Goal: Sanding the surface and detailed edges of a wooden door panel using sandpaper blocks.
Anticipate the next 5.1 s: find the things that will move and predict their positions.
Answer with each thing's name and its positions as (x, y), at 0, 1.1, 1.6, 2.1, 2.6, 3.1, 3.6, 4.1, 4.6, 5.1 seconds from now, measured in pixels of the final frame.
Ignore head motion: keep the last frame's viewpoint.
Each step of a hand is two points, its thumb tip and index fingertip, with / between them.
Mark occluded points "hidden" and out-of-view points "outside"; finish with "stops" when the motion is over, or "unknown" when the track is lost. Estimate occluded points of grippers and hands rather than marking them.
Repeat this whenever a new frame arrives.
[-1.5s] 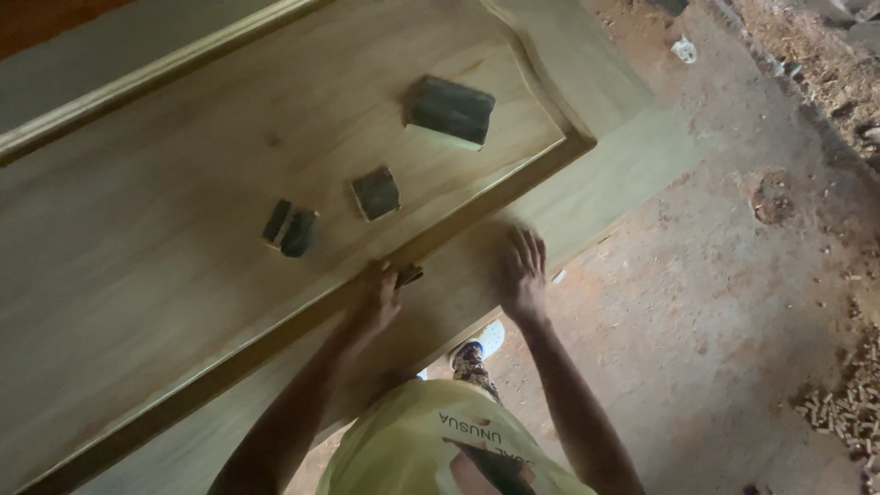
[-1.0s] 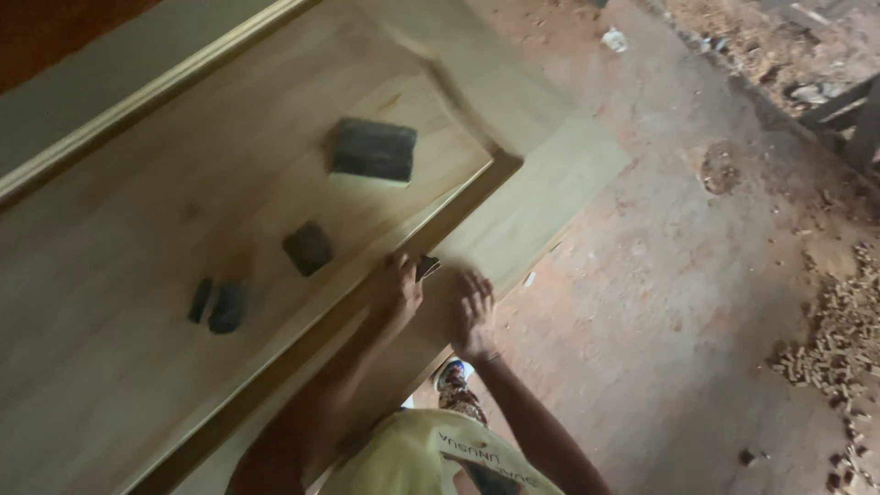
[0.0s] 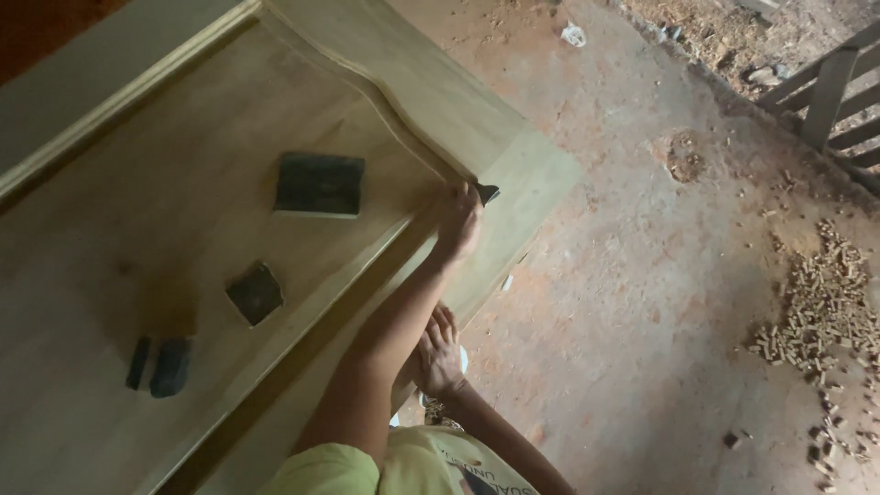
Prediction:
small folded dark sandpaper: (485, 194) (346, 355) (216, 476) (391, 299) (352, 327) (212, 455) (332, 321) (222, 448) outside (325, 350)
left hand: (471, 200)/(469, 191) (319, 348)/(320, 340) (223, 488)/(209, 454) (396, 316)/(385, 299) (343, 323)/(358, 314) (229, 455)/(213, 457) (327, 335)/(319, 330) (222, 463)/(214, 444) outside (319, 361)/(311, 357)
right hand: (406, 344)/(409, 322) (426, 333)/(421, 313) (341, 341)/(329, 327) (376, 306)/(383, 296) (404, 301)/(402, 288) (345, 379)/(371, 318) (340, 379)/(365, 319) (348, 374)/(372, 326) (353, 362)/(371, 319) (356, 351)/(380, 310)

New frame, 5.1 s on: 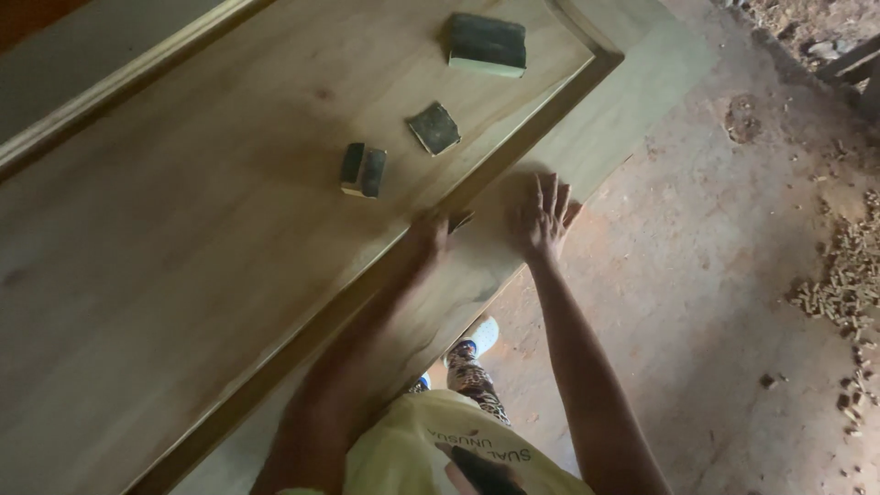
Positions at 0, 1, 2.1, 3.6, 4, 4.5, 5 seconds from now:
small folded dark sandpaper: (458, 220) (319, 344) (521, 150) (491, 191) (411, 251) (266, 379) (334, 332)
left hand: (451, 230)/(446, 225) (323, 330)/(322, 331) (506, 147)/(502, 153) (477, 193)/(477, 177) (404, 268)/(402, 240) (275, 392)/(265, 368) (344, 345)/(346, 335)
right hand: (507, 205)/(533, 170) (499, 208)/(528, 170) (520, 203)/(540, 168) (502, 204)/(534, 162) (531, 198)/(537, 160) (514, 205)/(534, 162) (514, 206)/(535, 165)

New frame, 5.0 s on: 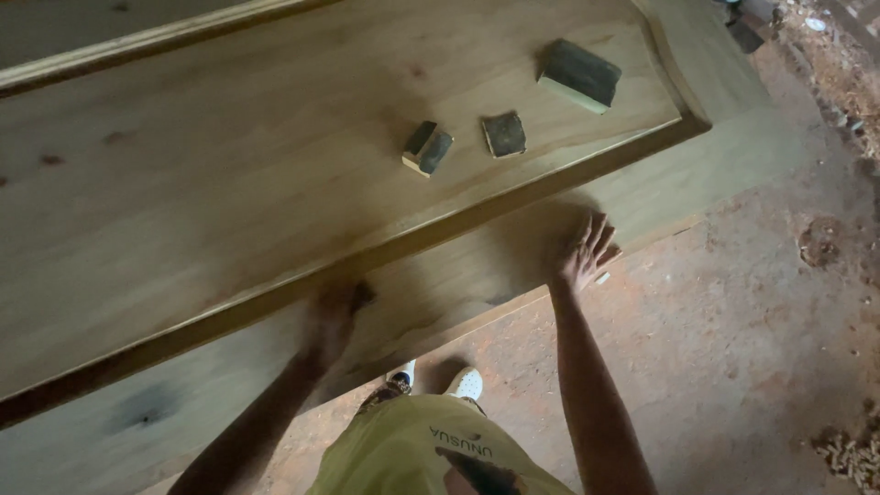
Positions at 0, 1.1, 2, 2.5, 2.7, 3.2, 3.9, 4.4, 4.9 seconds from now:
small folded dark sandpaper: (359, 294) (587, 169) (491, 212) (303, 298) (286, 303) (402, 261) (591, 183) (561, 185) (379, 258)
left hand: (364, 308)/(368, 301) (577, 177)/(577, 173) (482, 212)/(484, 214) (300, 304)/(306, 296) (283, 311)/(288, 304) (398, 257)/(408, 255) (578, 189)/(582, 187) (549, 197)/(551, 186) (379, 253)/(390, 238)
right hand: (558, 238)/(590, 206) (554, 239)/(580, 217) (558, 236)/(581, 214) (556, 229)/(576, 211) (503, 231)/(506, 215) (485, 241)/(482, 226) (552, 222)/(597, 202) (574, 217)/(594, 190) (562, 224)/(589, 197)

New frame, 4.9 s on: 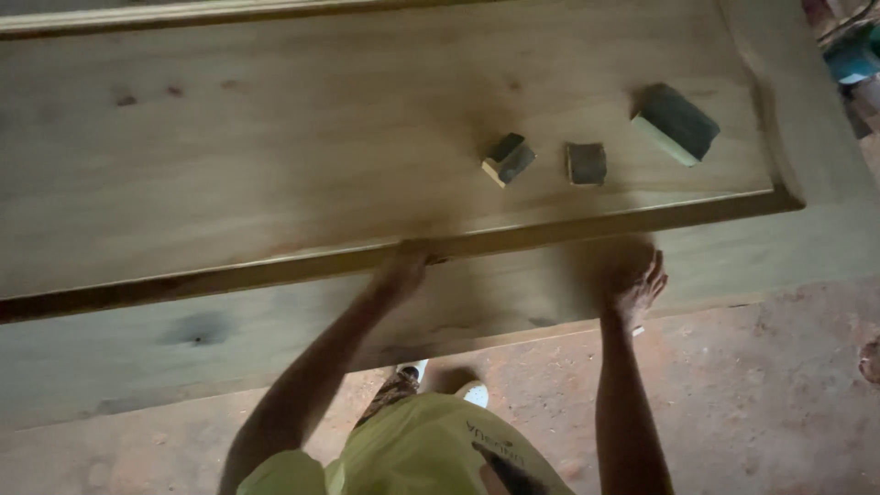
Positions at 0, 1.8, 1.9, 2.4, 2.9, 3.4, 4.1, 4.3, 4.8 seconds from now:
small folded dark sandpaper: (433, 258) (603, 243) (628, 236) (592, 230) (437, 250) (390, 259) (614, 233) (630, 227) (527, 236)
left hand: (434, 254)/(448, 243) (596, 237)/(593, 243) (614, 233)/(615, 234) (581, 231)/(582, 229) (428, 247)/(433, 237) (397, 264)/(392, 253) (602, 234)/(599, 237) (617, 225)/(614, 227) (520, 222)/(532, 234)
right hand: (621, 271)/(657, 250) (557, 281)/(581, 277) (556, 290)/(584, 273) (545, 288)/(559, 262) (574, 273)/(597, 252) (575, 271)/(592, 244) (556, 289)/(591, 263) (551, 280)/(591, 263) (564, 274)/(603, 255)

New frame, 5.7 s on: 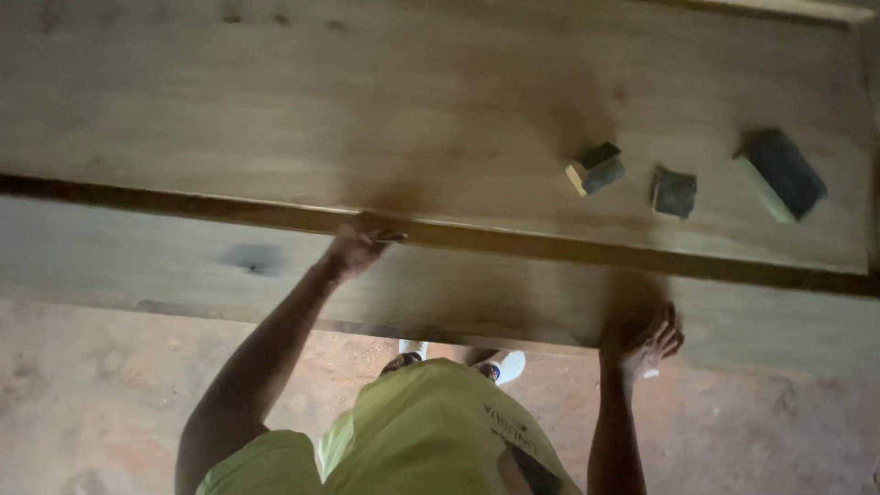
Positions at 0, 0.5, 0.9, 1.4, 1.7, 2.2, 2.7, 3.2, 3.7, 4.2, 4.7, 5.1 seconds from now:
small folded dark sandpaper: (392, 237) (557, 255) (634, 258) (516, 247) (445, 236) (418, 223) (423, 226) (440, 236) (557, 255) (667, 273) (484, 256) (407, 245)
left hand: (407, 239)/(406, 234) (555, 242)/(555, 252) (622, 252)/(619, 257) (513, 239)/(524, 232) (455, 237)/(451, 230) (423, 226)/(420, 228) (426, 235)/(420, 230) (440, 240)/(433, 239) (549, 261)/(548, 261) (644, 274)/(653, 266) (477, 266)/(484, 239) (416, 251)/(417, 243)
right hand: (628, 314)/(665, 306) (610, 306)/(655, 293) (601, 299)/(651, 281) (600, 303)/(628, 285) (548, 269)/(546, 255) (479, 262)/(476, 243) (477, 256)/(478, 238) (513, 259)/(515, 248) (631, 295)/(665, 290) (612, 291)/(659, 284) (632, 300)/(653, 288) (625, 295)/(652, 289)

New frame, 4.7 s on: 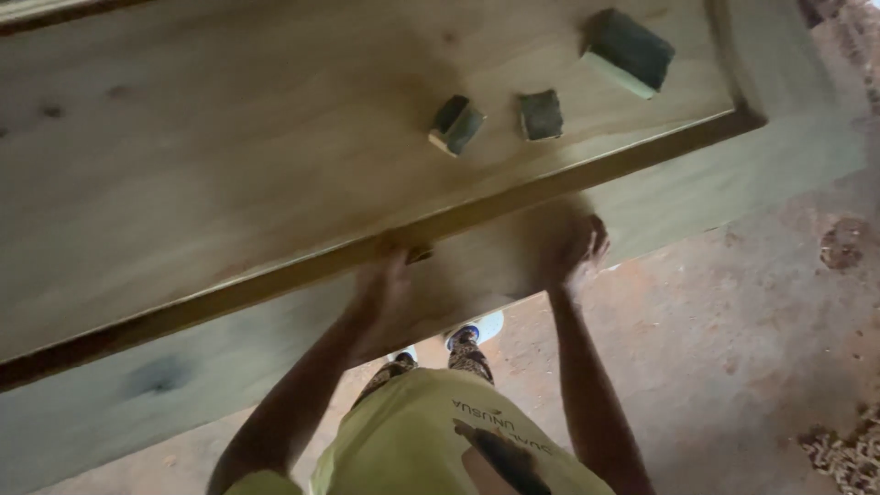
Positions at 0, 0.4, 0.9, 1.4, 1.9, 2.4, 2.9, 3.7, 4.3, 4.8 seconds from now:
small folded dark sandpaper: (417, 254) (335, 282) (480, 238) (609, 204) (542, 221) (328, 291) (356, 286) (614, 208) (539, 234) (343, 291)
left hand: (414, 268)/(408, 237) (347, 283)/(343, 276) (474, 247)/(488, 226) (599, 204)/(597, 207) (511, 223)/(530, 205) (339, 289)/(336, 264) (356, 302)/(360, 269) (605, 206)/(609, 209) (532, 240)/(537, 219) (341, 297)/(347, 275)
right hand: (566, 235)/(580, 217) (558, 233)/(580, 218) (549, 241)/(581, 220) (545, 240)/(604, 221) (544, 237)/(609, 222) (594, 256)/(607, 218) (565, 260)/(599, 228) (572, 276)/(597, 249) (558, 254)/(594, 242) (513, 248)/(522, 222)

